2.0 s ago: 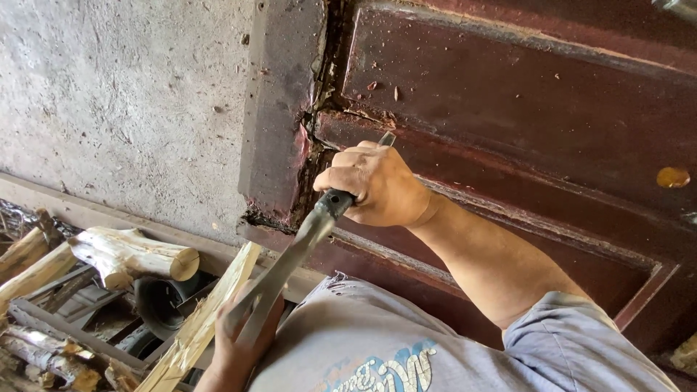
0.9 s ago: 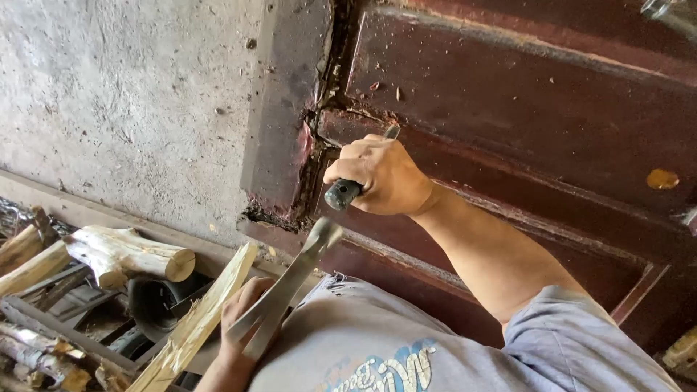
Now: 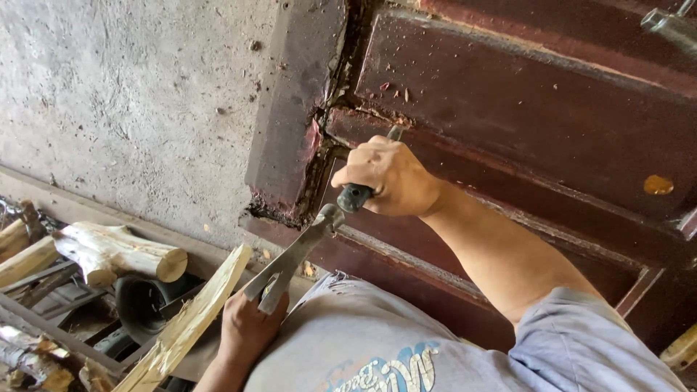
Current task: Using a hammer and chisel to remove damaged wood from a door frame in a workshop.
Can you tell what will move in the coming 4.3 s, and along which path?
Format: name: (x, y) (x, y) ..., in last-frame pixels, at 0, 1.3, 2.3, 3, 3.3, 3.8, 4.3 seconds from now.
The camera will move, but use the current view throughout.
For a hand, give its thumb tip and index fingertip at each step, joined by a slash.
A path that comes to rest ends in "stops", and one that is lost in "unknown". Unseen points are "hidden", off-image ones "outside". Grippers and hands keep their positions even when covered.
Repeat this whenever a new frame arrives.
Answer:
steel claw hammer with black and yellow handle: (270, 282) (270, 275) (270, 261) (260, 269) (262, 267) (259, 240) (270, 248)
chisel with black handle: (372, 167) (367, 163) (362, 164) (359, 152) (361, 146) (408, 69) (391, 91)
left hand: (282, 292)/(277, 274) (278, 293)/(273, 275) (286, 280)/(272, 269) (283, 283)/(274, 281) (280, 275)/(270, 269) (282, 261)/(269, 275) (287, 269)/(273, 276)
right hand: (348, 183)/(338, 184) (338, 160)/(348, 158) (323, 191)/(339, 189) (334, 158)/(327, 158) (336, 154)/(332, 153) (375, 76)/(376, 77) (355, 109)/(361, 106)

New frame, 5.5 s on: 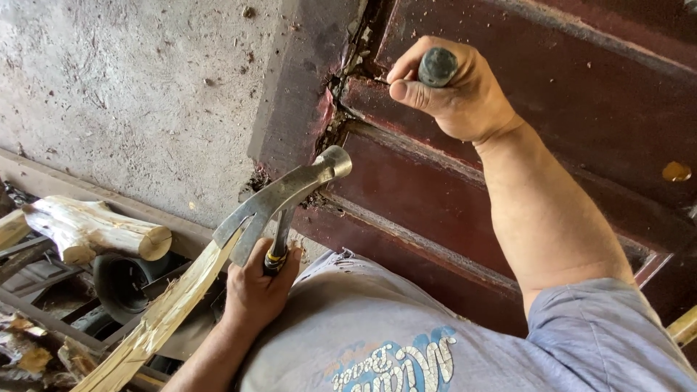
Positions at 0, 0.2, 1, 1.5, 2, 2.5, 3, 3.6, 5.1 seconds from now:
steel claw hammer with black and yellow handle: (280, 237) (278, 235) (292, 225) (289, 247) (284, 256) (284, 253) (281, 254) (282, 254) (340, 215)
chisel with black handle: (430, 73) (410, 102) (407, 116) (399, 132) (392, 142) (389, 142) (383, 128) (383, 151) (487, 222)
left hand: (295, 255)/(280, 262) (292, 252)/(285, 258) (296, 233)/(306, 217) (291, 256)/(305, 244) (291, 272)/(277, 246) (295, 267)/(284, 256) (291, 269)/(279, 252) (289, 270)/(278, 252) (336, 187)/(331, 165)
right hand: (387, 91)/(394, 84) (380, 118)/(380, 117) (374, 130)/(372, 126) (372, 147)/(365, 150) (369, 169)/(356, 159) (357, 153)/(366, 166) (349, 148)/(347, 146) (349, 161)/(372, 182) (543, 146)/(568, 132)

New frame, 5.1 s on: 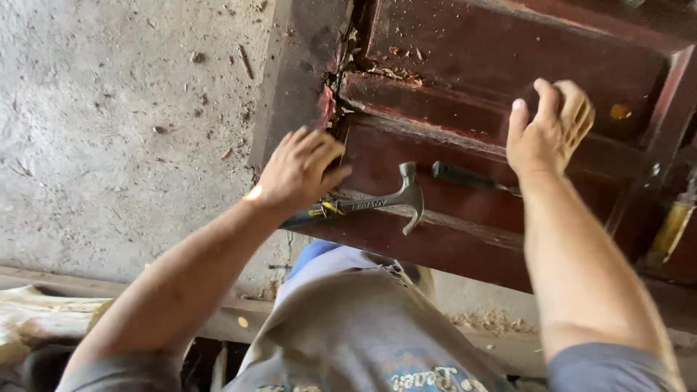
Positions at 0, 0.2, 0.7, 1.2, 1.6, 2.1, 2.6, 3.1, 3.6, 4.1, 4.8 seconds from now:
left hand: (349, 167)/(339, 149) (367, 110)/(360, 88) (381, 77)/(373, 68) (365, 73)/(385, 63) (385, 66)/(378, 60) (392, 64)/(384, 59) (373, 59)/(381, 68) (425, 37)/(417, 29) (389, 84)/(388, 60) (398, 65)/(389, 68) (260, 34)/(244, 4)
right hand: (518, 100)/(536, 84) (519, 98)/(538, 74) (525, 95)/(543, 69) (526, 98)/(543, 70) (526, 97)/(543, 70) (528, 97)/(544, 72) (526, 98)/(545, 71) stops

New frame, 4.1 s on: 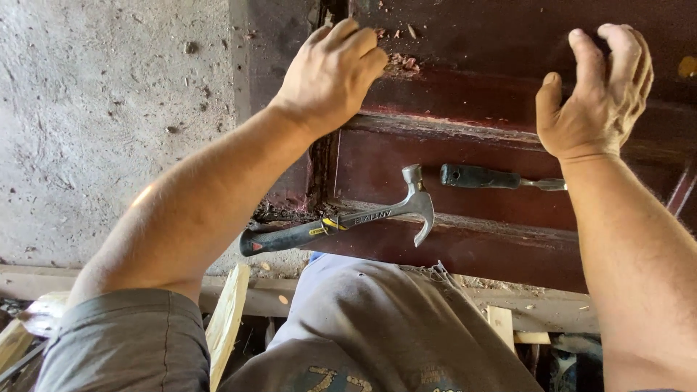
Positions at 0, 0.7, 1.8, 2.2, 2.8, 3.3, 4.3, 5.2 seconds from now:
chisel with black handle: (505, 180) (505, 180) (505, 180) (505, 180) (505, 180) (505, 180) (651, 161) (506, 67)
left hand: (381, 59)/(370, 65) (208, 54)/(183, 20) (330, 46)/(329, 53) (200, 74)/(197, 84) (360, 134)/(357, 127) (379, 70)/(338, 39) (377, 68)/(338, 36) (379, 64)/(343, 35)
right hand: (553, 72)/(574, 36) (548, 75)/(571, 36) (547, 72)/(565, 36) (542, 76)/(560, 40) (543, 77)/(559, 41) (547, 88)/(559, 57) (695, 266)/(662, 206) (527, 77)/(508, 59)

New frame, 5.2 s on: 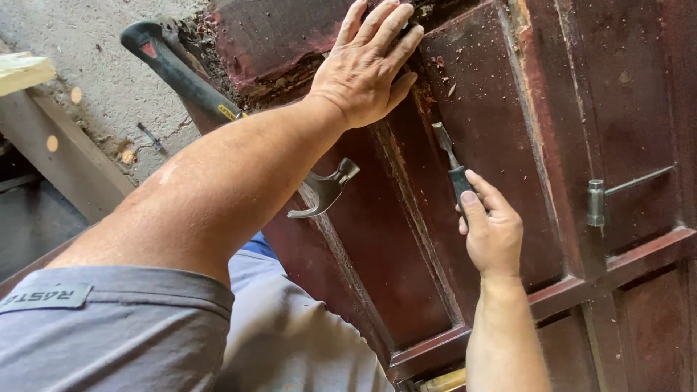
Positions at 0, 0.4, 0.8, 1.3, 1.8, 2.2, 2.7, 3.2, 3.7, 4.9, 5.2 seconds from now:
chisel with black handle: (457, 176) (455, 170) (455, 172) (455, 168) (449, 156) (448, 155) (451, 153) (440, 126) (448, 143) (446, 137) (449, 151)
left hand: (416, 76)/(421, 28) (417, 73)/(423, 26) (415, 73)/(420, 25) (417, 73)/(421, 27) (418, 75)/(424, 27) (416, 72)/(425, 21) (402, 58)/(420, 14) (398, 58)/(421, 13) (401, 53)/(419, 10) stops
right hand: (466, 192)/(467, 172) (463, 184)/(464, 163) (455, 189)/(465, 167) (455, 189)/(465, 168) (449, 177)/(459, 152) (447, 172)/(460, 150) (444, 161)/(458, 139) (437, 142)/(450, 117) (445, 160)/(458, 141) (445, 162)/(458, 139) (446, 167)/(457, 148)

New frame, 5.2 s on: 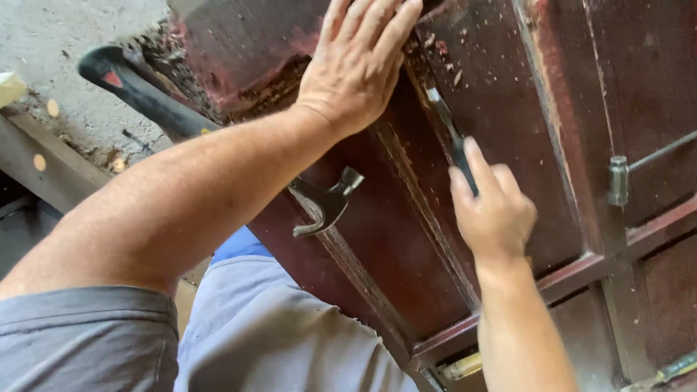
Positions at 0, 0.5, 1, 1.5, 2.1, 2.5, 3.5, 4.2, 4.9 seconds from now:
chisel with black handle: (458, 147) (436, 100) (460, 212) (434, 291) (376, 201) outside outside (412, 11) (416, 33)
left hand: (400, 51)/(417, 1) (398, 54)/outside (400, 57)/(420, 2) (418, 125)/(432, 86) (368, 239)/(384, 216) (343, 18)/(349, 15) outside (401, 7)/outside (406, 32)/(431, 17)
right hand: (458, 169)/(470, 150) (431, 118)/(446, 89) (452, 235)/(473, 213) (419, 318)/(444, 304) (347, 253)/(399, 221) (512, 216)/(536, 218) (502, 217)/(521, 213) (498, 222)/(510, 223) (494, 223)/(502, 227)

